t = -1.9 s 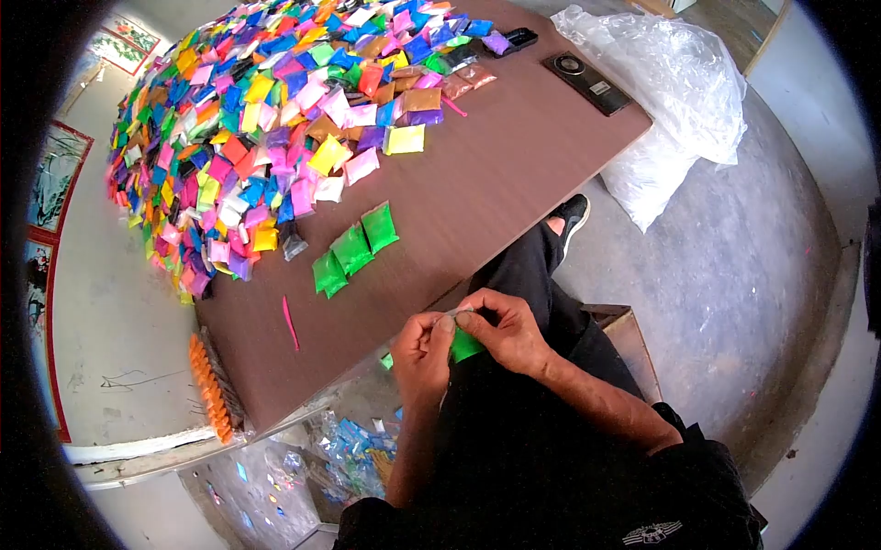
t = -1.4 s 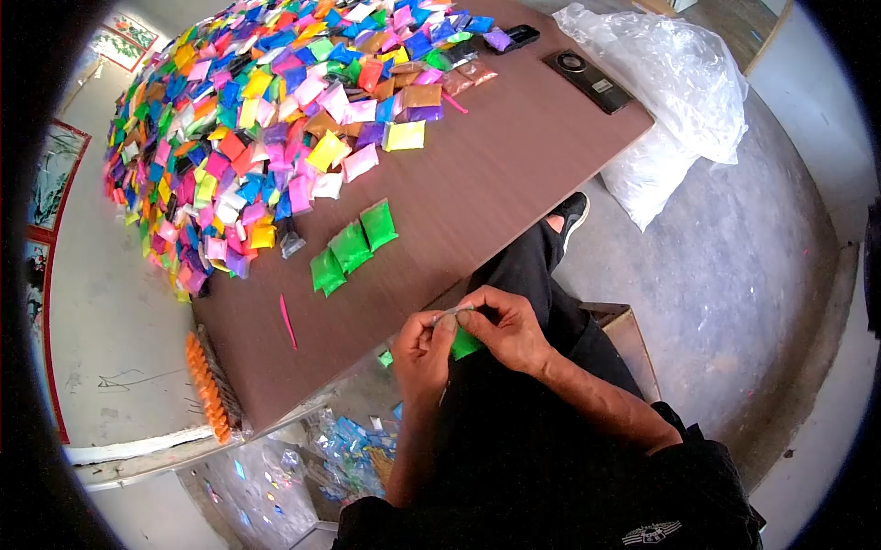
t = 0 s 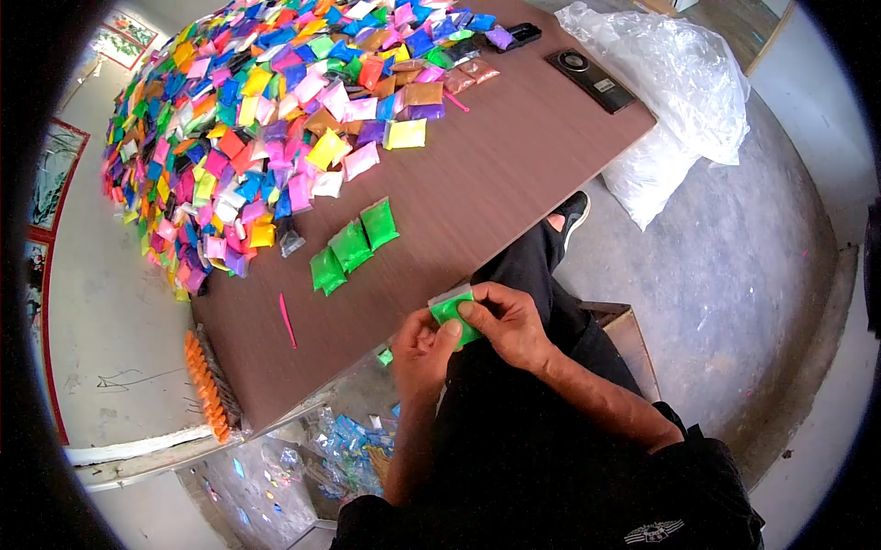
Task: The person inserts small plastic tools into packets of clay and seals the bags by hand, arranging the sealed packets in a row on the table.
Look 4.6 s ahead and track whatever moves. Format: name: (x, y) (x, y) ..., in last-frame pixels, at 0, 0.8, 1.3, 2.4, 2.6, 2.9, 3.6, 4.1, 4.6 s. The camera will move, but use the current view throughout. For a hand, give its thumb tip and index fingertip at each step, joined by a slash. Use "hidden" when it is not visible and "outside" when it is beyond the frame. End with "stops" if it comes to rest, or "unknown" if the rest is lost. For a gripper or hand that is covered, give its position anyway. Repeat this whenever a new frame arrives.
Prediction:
green clay packet: (454, 315) (445, 301) (449, 297) (453, 324) (456, 325) (459, 329) (456, 323) (460, 312) (453, 239)
left hand: (449, 320)/(444, 312) (450, 322)/(447, 319) (459, 323)/(453, 310) (443, 320)/(442, 320) (449, 324)/(448, 319) (445, 319)/(440, 314) (446, 315)/(443, 310) (461, 323)/(460, 318) (347, 314)/(339, 306)
right hand: (463, 309)/(456, 303) (460, 310)/(450, 306) (466, 303)/(453, 296) (458, 316)/(451, 311) (461, 313)/(453, 310) (459, 315)/(454, 312) (461, 307)/(457, 304) (466, 300)/(462, 293) (458, 224)/(458, 213)

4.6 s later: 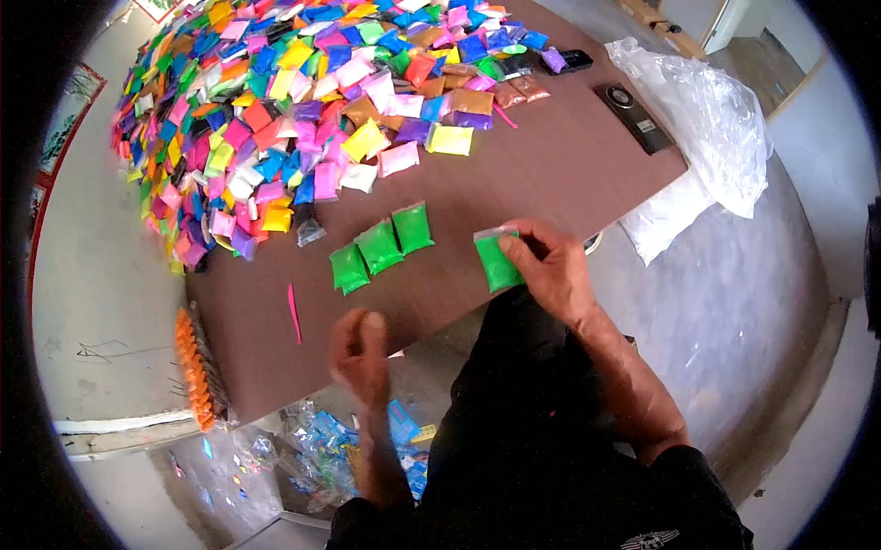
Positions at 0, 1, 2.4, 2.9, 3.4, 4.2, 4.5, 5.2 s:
green clay packet: (498, 258) (491, 233) (440, 215) stops
left hand: (374, 320)/(364, 310) (299, 316)/(289, 308) stops
right hand: (506, 244)/(506, 233) (486, 273)/(483, 223) (451, 233)/(432, 211) (452, 235)/(433, 209) (449, 231)/(429, 206) (463, 219)/(449, 197) (465, 216)/(454, 194) (469, 214)/(460, 191)

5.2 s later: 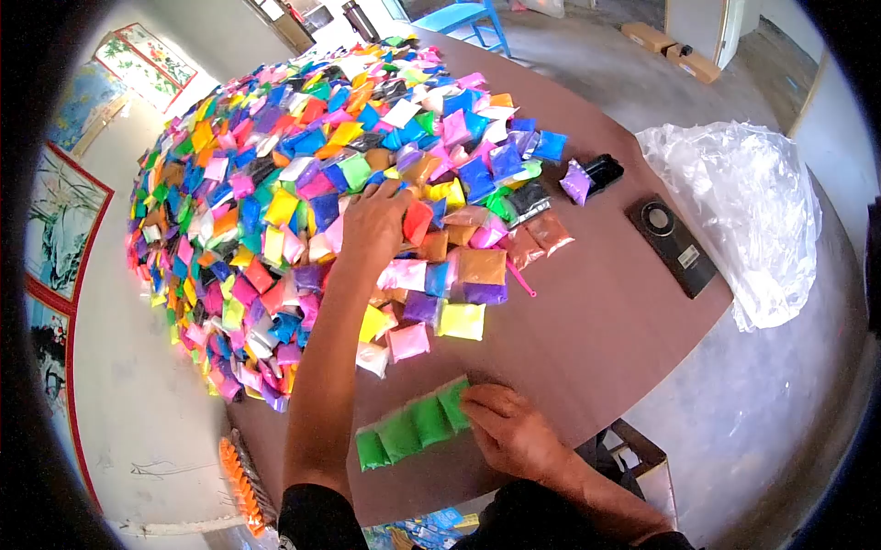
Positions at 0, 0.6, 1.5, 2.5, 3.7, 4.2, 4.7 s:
green clay packet: (381, 210) (368, 207) (480, 510) (495, 515) (500, 510) (515, 497) (522, 491)
left hand: (396, 207)/(408, 191) (365, 225)/(352, 202) (474, 523)/(470, 520) (486, 527)/(487, 515) (497, 525)/(496, 515) (474, 496)/(453, 483) (474, 433)/(466, 419)
right hand: (480, 424)/(468, 406) (481, 430)/(471, 410) (491, 524)/(488, 507) (502, 518)/(497, 510) (508, 513)/(501, 506) (517, 497)/(506, 492) (527, 489)/(515, 484)

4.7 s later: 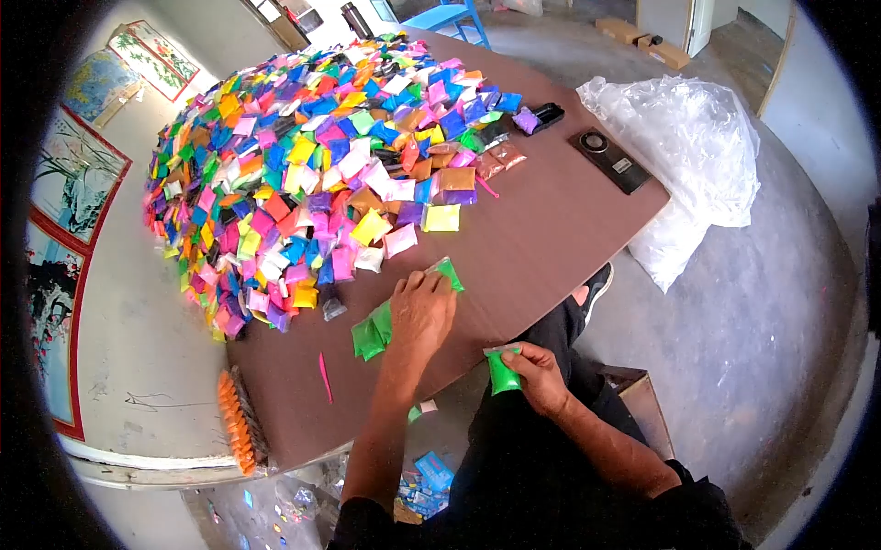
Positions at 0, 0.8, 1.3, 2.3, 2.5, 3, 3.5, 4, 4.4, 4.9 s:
green clay packet: (447, 276) (417, 295) (416, 298) stops
green clay packet: (502, 370) (501, 370) (502, 367) (492, 376) (489, 381) (482, 381) (485, 384) (479, 381) (484, 373) (487, 375)
left hand: (453, 296)/(446, 283) (415, 306)/(409, 293) (414, 317)/(409, 303) (487, 383)/(481, 373) (481, 381)/(478, 376) (487, 388)/(482, 383) (492, 390)/(487, 389) (482, 387)/(477, 386) stops
right hand: (505, 358)/(494, 355) (503, 356)/(491, 355) (507, 355)/(492, 350) (500, 373)/(493, 365) (493, 377)/(488, 370) (493, 373)/(486, 372) (494, 371)/(486, 376) (489, 375)/(480, 379) (494, 369)/(486, 371) (496, 372)/(486, 368)

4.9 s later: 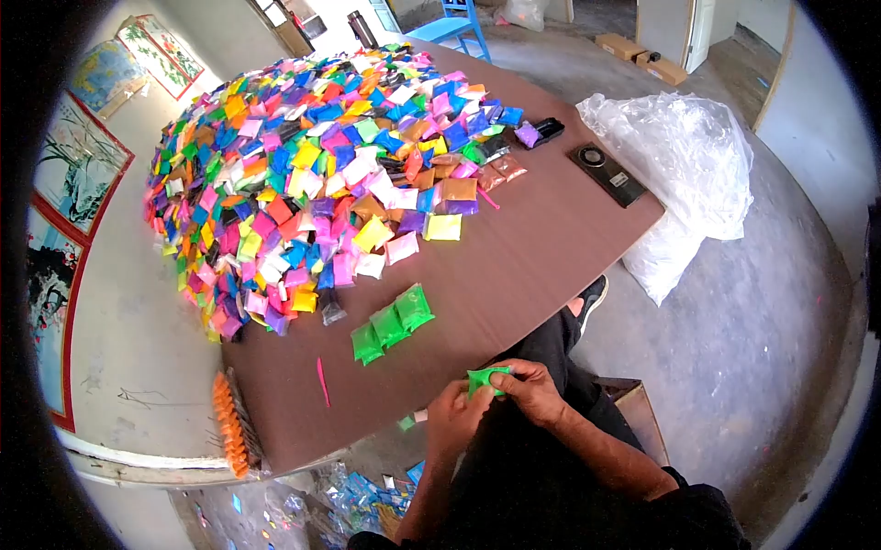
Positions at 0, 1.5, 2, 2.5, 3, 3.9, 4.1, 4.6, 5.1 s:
green clay packet: (486, 381) (467, 345) (469, 337) stops
left hand: (483, 388)/(482, 388) (462, 352)/(460, 344) (463, 342)/(462, 333) (462, 335)/(462, 333) (458, 332)/(458, 328) (460, 337)/(456, 329) (463, 331)/(461, 325) (455, 329)/(455, 327) (462, 333)/(459, 331)
right hand: (495, 378)/(485, 374) (478, 347)/(472, 338) (474, 330)/(470, 314) (474, 333)/(463, 318) stops

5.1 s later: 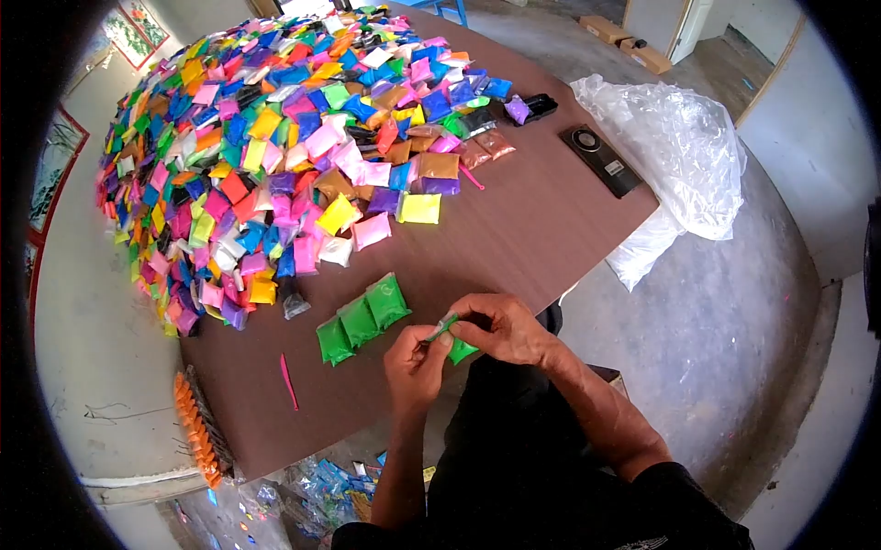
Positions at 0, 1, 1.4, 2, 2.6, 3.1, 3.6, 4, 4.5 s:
green clay packet: (456, 340) (446, 318) (443, 315) (447, 314) (454, 325) (453, 328) (437, 326) (447, 330) (444, 328)
left hand: (447, 336)/(443, 333) (452, 334)/(450, 329) (451, 334)/(448, 328) (450, 332)/(448, 323) (449, 331)/(448, 327) (448, 330)/(446, 324) (425, 327)/(425, 324) (442, 330)/(435, 319) (439, 327)/(433, 316)

